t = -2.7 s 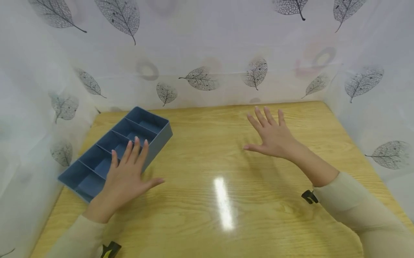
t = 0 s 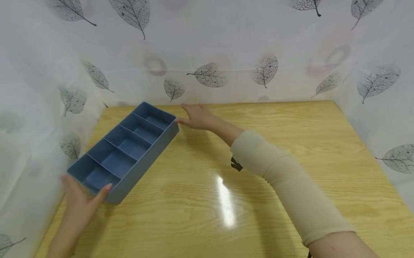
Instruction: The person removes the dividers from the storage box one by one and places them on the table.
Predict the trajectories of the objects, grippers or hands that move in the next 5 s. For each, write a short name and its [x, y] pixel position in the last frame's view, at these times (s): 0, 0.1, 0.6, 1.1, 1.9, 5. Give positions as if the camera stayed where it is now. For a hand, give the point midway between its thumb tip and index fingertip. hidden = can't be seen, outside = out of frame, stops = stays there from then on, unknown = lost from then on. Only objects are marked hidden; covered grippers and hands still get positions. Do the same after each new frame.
blue plastic storage box: [124, 150] [124, 150] [123, 151] [126, 151] [136, 151] [179, 145]
left hand: [84, 179] [84, 179] [93, 178] [100, 182] [109, 178] unknown
right hand: [178, 111] [178, 110] [175, 117] [178, 121] [188, 124] [229, 137]

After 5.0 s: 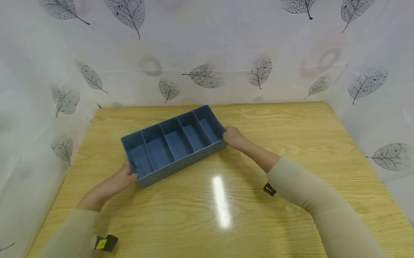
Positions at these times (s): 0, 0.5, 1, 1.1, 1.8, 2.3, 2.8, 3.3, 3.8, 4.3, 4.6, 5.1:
blue plastic storage box: [175, 145] [179, 146] [187, 145] [189, 145] [202, 144] [208, 145] [212, 148] stops
right hand: [225, 137] [230, 140] [238, 142] [240, 142] [252, 148] [259, 154] [263, 160] [263, 163] [262, 158] [257, 143] [251, 145] [247, 148]

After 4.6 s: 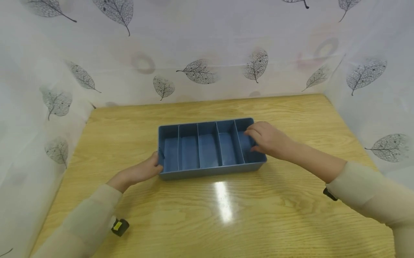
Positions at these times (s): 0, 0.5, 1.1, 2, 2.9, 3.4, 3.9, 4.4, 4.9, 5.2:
blue plastic divider: [239, 142] [239, 142] [240, 142] [241, 141] [243, 140] [244, 138] [245, 135] [250, 132] [258, 123] [266, 114]
right hand: [248, 142] [244, 145] [236, 141] [235, 143] [237, 142] [239, 139] [241, 135] [247, 132] [258, 120] [264, 113]

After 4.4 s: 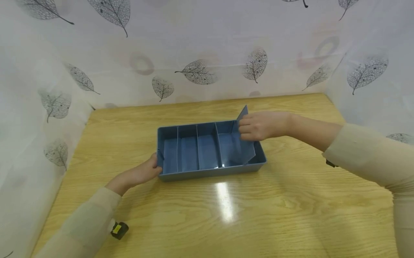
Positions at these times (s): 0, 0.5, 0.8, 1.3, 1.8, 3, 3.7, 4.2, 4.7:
blue plastic divider: [247, 135] [255, 125] [263, 116] [272, 103] [281, 95] [279, 99] [276, 104] stops
right hand: [246, 133] [257, 121] [263, 113] [276, 98] [288, 93] [281, 101] [275, 104] stops

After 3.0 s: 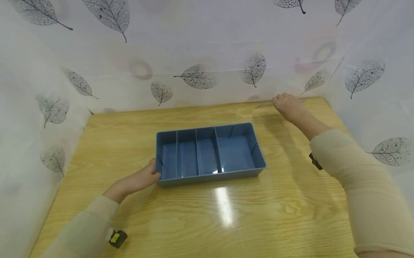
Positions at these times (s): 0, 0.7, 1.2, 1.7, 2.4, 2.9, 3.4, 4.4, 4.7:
blue plastic divider: [278, 103] [274, 108] [275, 109] [274, 108] stops
right hand: [280, 104] [274, 107] [275, 108] [273, 110] [272, 112] [273, 114] [268, 106] [254, 113] [251, 115]

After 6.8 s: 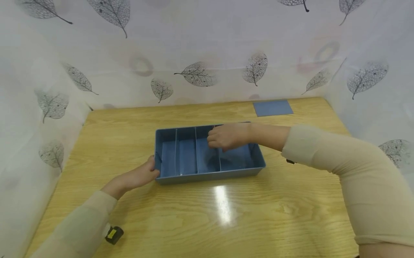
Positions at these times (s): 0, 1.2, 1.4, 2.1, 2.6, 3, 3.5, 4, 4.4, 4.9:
blue plastic divider: [218, 148] [218, 148] [218, 148] [219, 146] [219, 144] [221, 141] [224, 139] [229, 137] [236, 137] [245, 134]
right hand: [220, 150] [216, 150] [216, 149] [217, 146] [218, 144] [221, 140] [224, 137] [233, 134] [241, 134] [252, 129]

